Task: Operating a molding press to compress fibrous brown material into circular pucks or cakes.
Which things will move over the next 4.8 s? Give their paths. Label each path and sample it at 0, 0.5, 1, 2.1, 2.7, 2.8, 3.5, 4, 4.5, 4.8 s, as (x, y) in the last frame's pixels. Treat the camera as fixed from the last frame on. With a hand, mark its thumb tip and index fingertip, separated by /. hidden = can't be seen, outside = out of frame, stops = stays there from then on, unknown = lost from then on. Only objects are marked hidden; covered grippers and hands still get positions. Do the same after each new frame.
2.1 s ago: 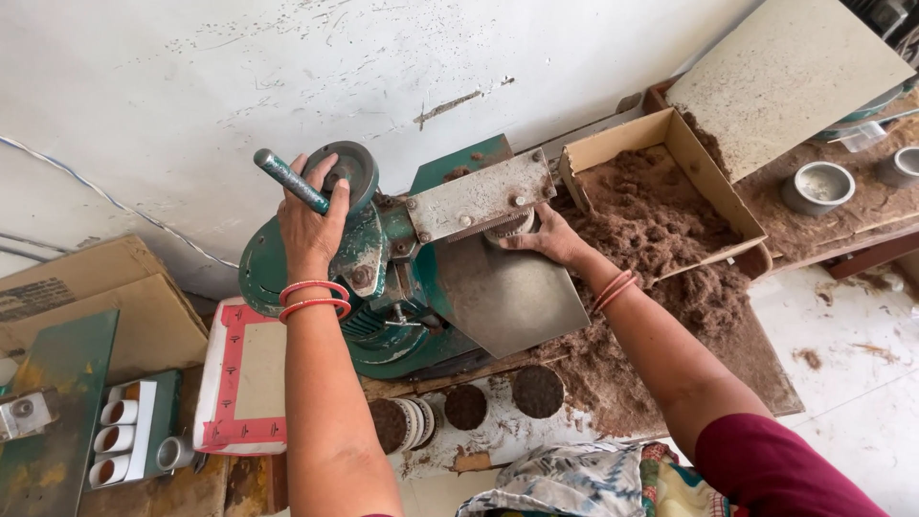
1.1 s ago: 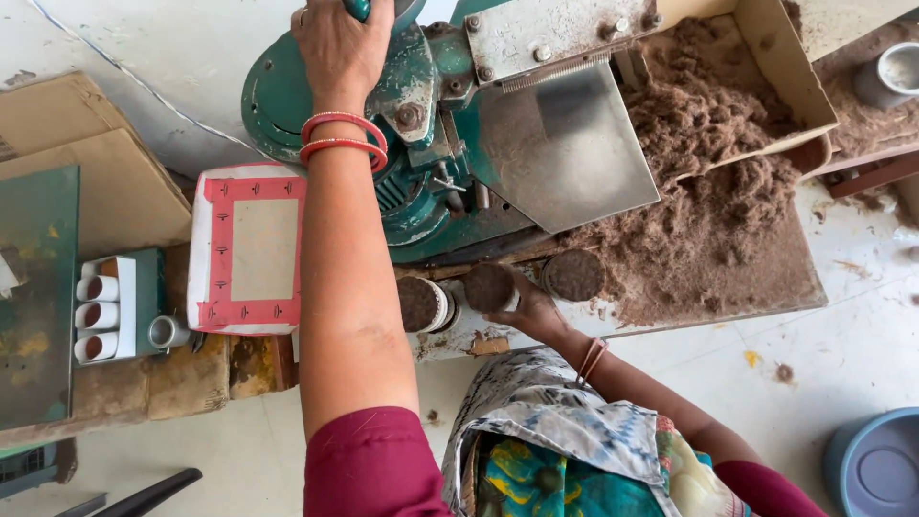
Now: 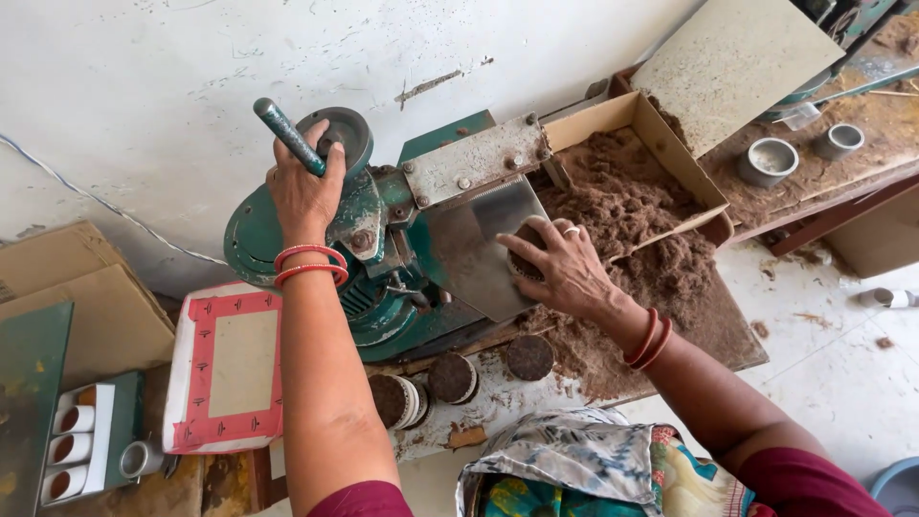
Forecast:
round brown fiber puck with white rim: (531, 253) (532, 247) (505, 224) (513, 237) (490, 201) (493, 200) (501, 222) (496, 198) (503, 226) (494, 212)
right hand: (517, 281)/(498, 236) (522, 288)/(528, 208) (507, 260)/(519, 198) (520, 266)/(517, 206) (489, 217)/(496, 183) (487, 209)/(489, 181) (506, 254)/(514, 196) (490, 206)/(491, 178) (518, 265)/(514, 202) (494, 235)/(504, 190)

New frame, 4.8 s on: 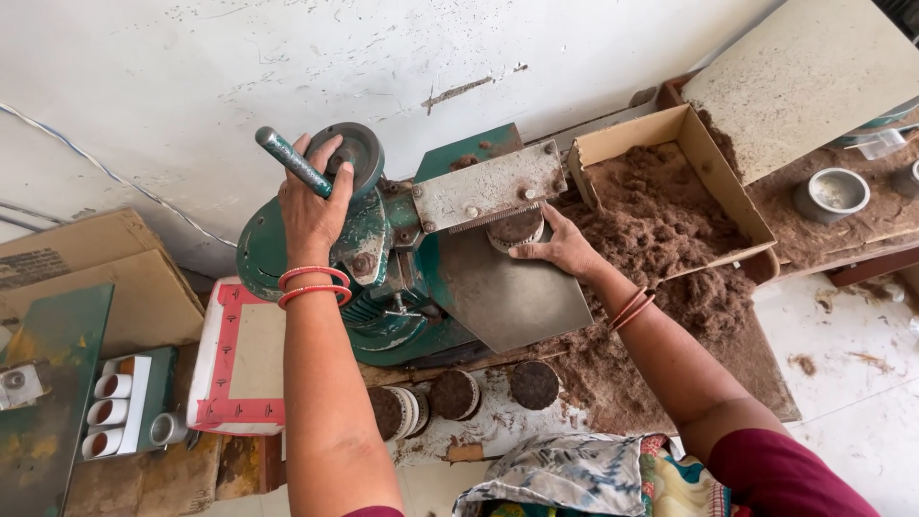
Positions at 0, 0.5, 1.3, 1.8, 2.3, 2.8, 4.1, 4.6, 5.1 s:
round brown fiber puck with white rim: (515, 227) (518, 229) (517, 218) (531, 262) (517, 228) (535, 250) (439, 389) stops
round brown fiber puck with white rim: (533, 383) (533, 383) (533, 383) (533, 383) (533, 383) (533, 383) (545, 368) (538, 289) (533, 281)
right hand: (513, 253)/(529, 204) (516, 256)/(537, 207) (508, 226)/(519, 196) (540, 296)/(539, 229) (511, 251)/(532, 201) (531, 287)/(546, 225) (549, 385)/(545, 335) (534, 315)/(514, 264) (530, 314)/(502, 266)

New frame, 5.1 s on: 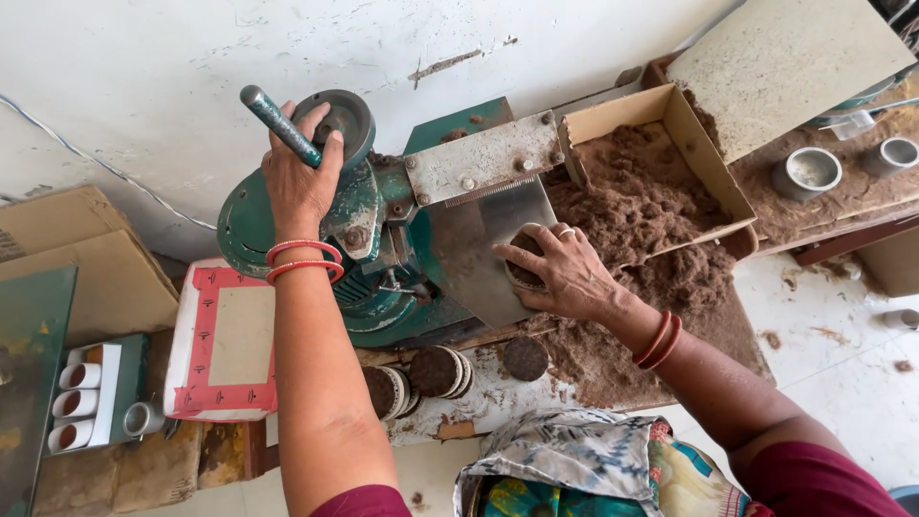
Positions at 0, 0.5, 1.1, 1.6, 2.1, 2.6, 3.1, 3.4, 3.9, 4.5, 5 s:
round brown fiber puck with white rim: (530, 258) (526, 242) (505, 207) (505, 190) (513, 222) (505, 192) (514, 230) (504, 212) (503, 190) (504, 215) (501, 193)
right hand: (525, 294)/(496, 245) (522, 280)/(536, 211) (501, 240)/(527, 178) (493, 209)/(499, 173) (512, 262)/(522, 198) (496, 205)/(497, 176) (525, 267)/(524, 201) (503, 245)/(522, 186) (493, 204)/(496, 169) (504, 249)/(515, 189) (494, 200)/(494, 173)

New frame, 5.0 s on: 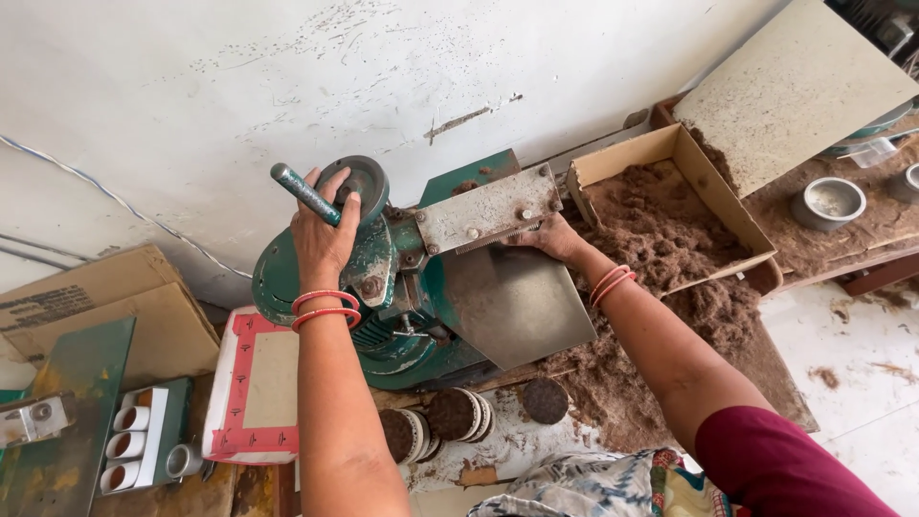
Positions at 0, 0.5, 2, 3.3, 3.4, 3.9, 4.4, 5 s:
round brown fiber puck with white rim: (520, 234) (525, 269) (512, 249) (519, 237) (519, 235) (620, 317) (435, 398) (449, 403)
round brown fiber puck with white rim: (544, 401) (544, 401) (544, 401) (544, 401) (544, 401) (544, 401) (544, 401) (615, 359)
left hand: (355, 198)/(346, 172) (354, 195)/(345, 170) (354, 199)/(346, 173) (355, 198)/(346, 172) (354, 195)/(345, 168) (369, 188)/(355, 173) (365, 178)/(358, 184) (375, 181)/(364, 155)
right hand: (513, 241)/(514, 214) (536, 305)/(539, 240) (511, 273)/(525, 219) (510, 246)/(518, 216) (510, 247)/(518, 213) (619, 332)/(635, 294) (467, 429)/(461, 360) (625, 343)/(614, 324)

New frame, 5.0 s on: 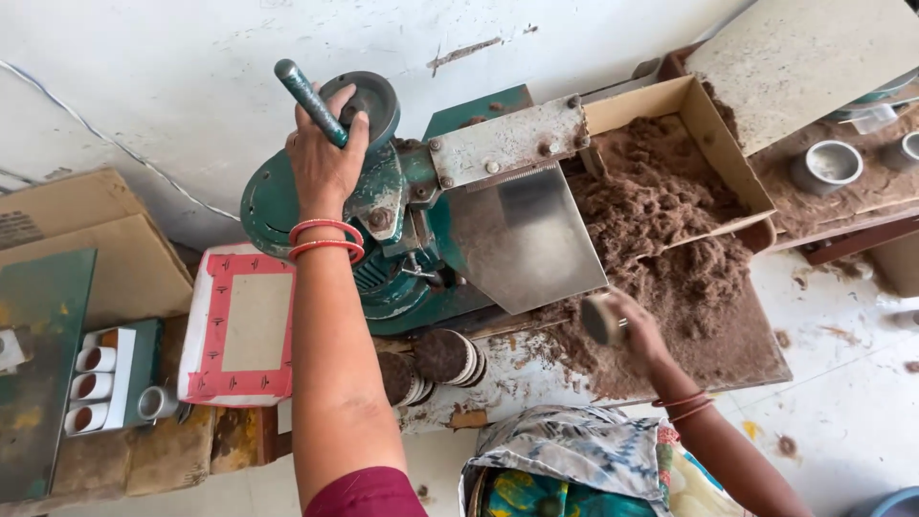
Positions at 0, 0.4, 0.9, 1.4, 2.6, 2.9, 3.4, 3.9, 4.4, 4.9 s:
round brown fiber puck with white rim: (602, 320) (582, 250) (543, 251) (545, 248) (521, 183) (524, 203) (520, 204) (519, 184) (523, 215) (519, 186)
left hand: (364, 119)/(352, 90) (357, 121)/(347, 92) (357, 128)/(345, 98) (355, 128)/(344, 97) (348, 133)/(338, 103) stops
right hand: (612, 305)/(600, 288) (559, 276)/(553, 216) (524, 294)/(518, 220) (531, 288)/(520, 216) (506, 201)/(507, 171) (516, 237)/(539, 180) (516, 236)/(531, 180) (509, 197)/(516, 166) (527, 255)/(536, 190) (505, 198)/(511, 169)

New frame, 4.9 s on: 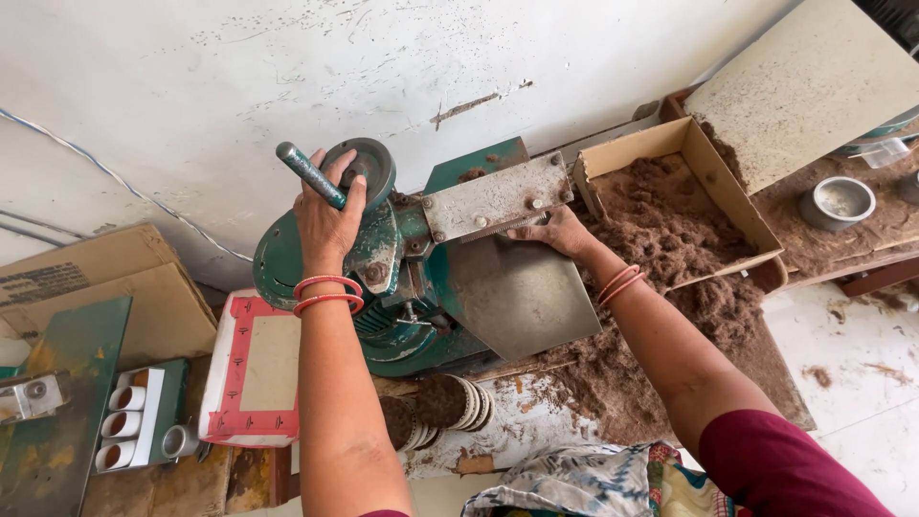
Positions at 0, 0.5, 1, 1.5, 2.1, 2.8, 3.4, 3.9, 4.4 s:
round brown fiber puck with white rim: (527, 224) (533, 263) (519, 233) (528, 254) (521, 236) (533, 263) (526, 228) (535, 268) (522, 239)
right hand: (515, 235)/(521, 205) (546, 297)/(547, 235) (516, 254)/(530, 210) (533, 287)/(540, 230) (517, 257)/(533, 211) (548, 298)/(547, 233) (513, 239)/(527, 208) (546, 299)/(544, 237) (520, 262)/(543, 214)

